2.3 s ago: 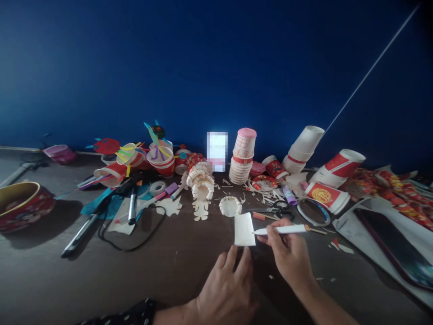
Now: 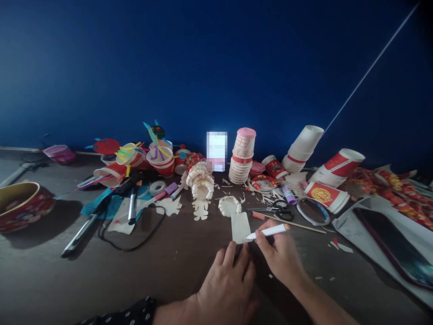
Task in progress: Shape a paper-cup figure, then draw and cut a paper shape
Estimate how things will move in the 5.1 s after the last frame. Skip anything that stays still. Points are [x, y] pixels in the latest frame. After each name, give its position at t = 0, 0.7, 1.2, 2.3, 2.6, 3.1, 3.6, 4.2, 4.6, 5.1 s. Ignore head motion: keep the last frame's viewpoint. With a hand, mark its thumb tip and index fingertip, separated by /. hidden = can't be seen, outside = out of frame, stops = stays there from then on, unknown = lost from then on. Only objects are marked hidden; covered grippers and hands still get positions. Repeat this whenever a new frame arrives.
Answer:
white marker with orange end: [268, 232] [269, 232] [270, 230] [270, 230] [269, 230] [281, 225] [308, 217] [315, 214] [320, 201] [270, 205]
right hand: [257, 230]/[259, 236] [259, 230]/[260, 237] [260, 228]/[262, 235] [260, 227]/[261, 233] [259, 228]/[260, 236] [272, 220]/[276, 231] [300, 211]/[304, 218] [306, 208]/[306, 206] [333, 203]/[322, 193] [268, 216]/[263, 209]

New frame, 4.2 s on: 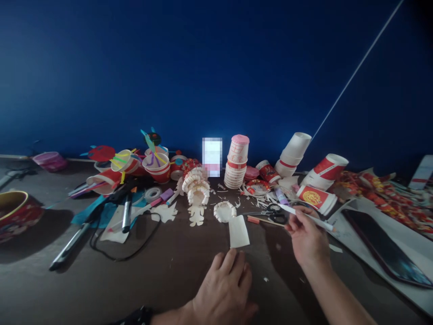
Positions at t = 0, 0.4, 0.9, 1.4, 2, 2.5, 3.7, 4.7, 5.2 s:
white marker with orange end: [306, 217] [314, 203] [269, 209] [270, 212] [263, 214] [254, 236] [253, 241] [273, 257] [273, 257]
orange marker cap: [253, 219] [253, 219] [253, 219] [253, 218] [229, 222] [225, 220] [231, 228] [243, 236] [243, 236]
black-handled scissors: [271, 215] [271, 215] [271, 215] [271, 215] [271, 215] [271, 215] [271, 215] [269, 214] [273, 197]
left hand: [260, 310]/[252, 266] [262, 312]/[254, 273] [263, 302]/[257, 276] [239, 250]/[243, 240] [229, 221]/[230, 221] [223, 215]/[226, 219] [227, 221]/[232, 223] [225, 232]/[226, 214] [228, 225]/[223, 209]
right hand: [297, 211]/[297, 209] [321, 206]/[312, 196] [263, 220]/[257, 213] [259, 223]/[257, 220] [263, 234]/[254, 218] [257, 241]/[247, 230] [253, 236]/[248, 240] [284, 215]/[272, 207] [279, 210]/[278, 205]

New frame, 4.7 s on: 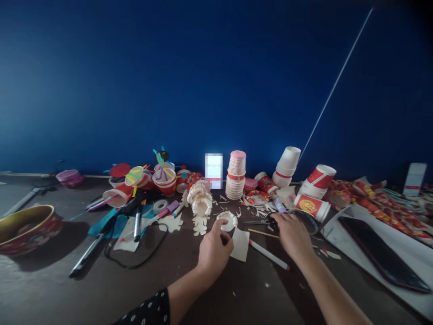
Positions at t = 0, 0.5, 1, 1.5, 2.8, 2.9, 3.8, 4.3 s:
white paper piece: [239, 245] [239, 236] [242, 244] [237, 228] [231, 225] [230, 225] [218, 209] [223, 212]
black-handled scissors: [268, 223] [271, 206] [263, 226] [265, 229] [254, 238] [253, 238] [239, 244] [239, 243]
left hand: [228, 241]/[228, 224] [229, 233]/[225, 218] [233, 232]/[228, 218] [246, 238]/[242, 225] [240, 231]/[239, 238] [238, 228]/[237, 235] [226, 215]/[226, 215] [231, 218]/[231, 217]
right hand: [282, 224]/[271, 216] [277, 218]/[276, 213] [252, 235]/[256, 234] [250, 229]/[254, 231] [243, 236]/[244, 242] [241, 238]/[242, 243] [239, 253]/[245, 267] [239, 252]/[247, 269]

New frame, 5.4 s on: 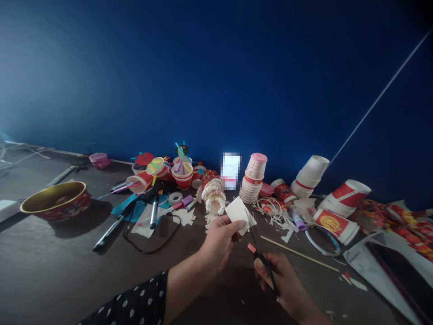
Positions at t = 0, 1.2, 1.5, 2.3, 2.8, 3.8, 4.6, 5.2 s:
white paper piece: [239, 215] [244, 219] [247, 219] stops
black-handled scissors: [257, 250] [263, 246] stops
left hand: [247, 221]/[247, 221] [251, 221]/[248, 223] [254, 220]/[249, 223] stops
right hand: [253, 258]/[259, 279] [267, 261]/[264, 270] [268, 258]/[266, 277] [268, 255]/[264, 270] [267, 256]/[264, 270] [266, 258]/[265, 273] [263, 257]/[264, 277] [265, 257]/[266, 277]

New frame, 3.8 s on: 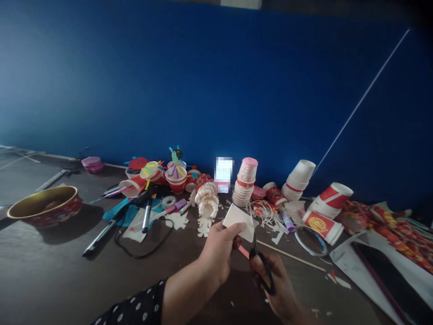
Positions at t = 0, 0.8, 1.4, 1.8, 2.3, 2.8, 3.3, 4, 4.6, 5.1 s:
white paper piece: [239, 221] [240, 222] [239, 221] [238, 221] [237, 220] [237, 219] [235, 218] [234, 215] stops
left hand: [245, 223]/[242, 225] [246, 225]/[241, 225] [245, 223]/[241, 224] [245, 224]/[240, 224] [243, 223]/[238, 222] [242, 222]/[237, 220] [240, 221]/[237, 218] [238, 219]/[236, 217] [237, 218]/[238, 216] [237, 217]/[240, 212]
right hand: [254, 259]/[254, 274] [251, 257]/[253, 278] [253, 257]/[255, 277] [252, 257]/[256, 278] [252, 257]/[258, 278] [254, 257]/[258, 279] [255, 257]/[258, 276] [254, 257]/[260, 281] stops

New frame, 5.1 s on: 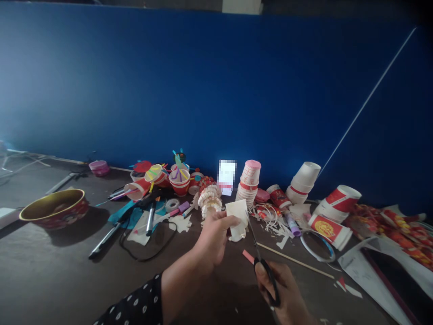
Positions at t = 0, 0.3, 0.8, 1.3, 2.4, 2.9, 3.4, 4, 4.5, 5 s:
left hand: [241, 221]/[244, 215] [241, 220]/[243, 214] [240, 220]/[244, 215] [239, 210]/[240, 214] [234, 211]/[230, 204] [243, 220]/[239, 217] [242, 217]/[239, 215] [243, 214]/[241, 208] [239, 212]/[231, 207] [242, 217]/[237, 212]

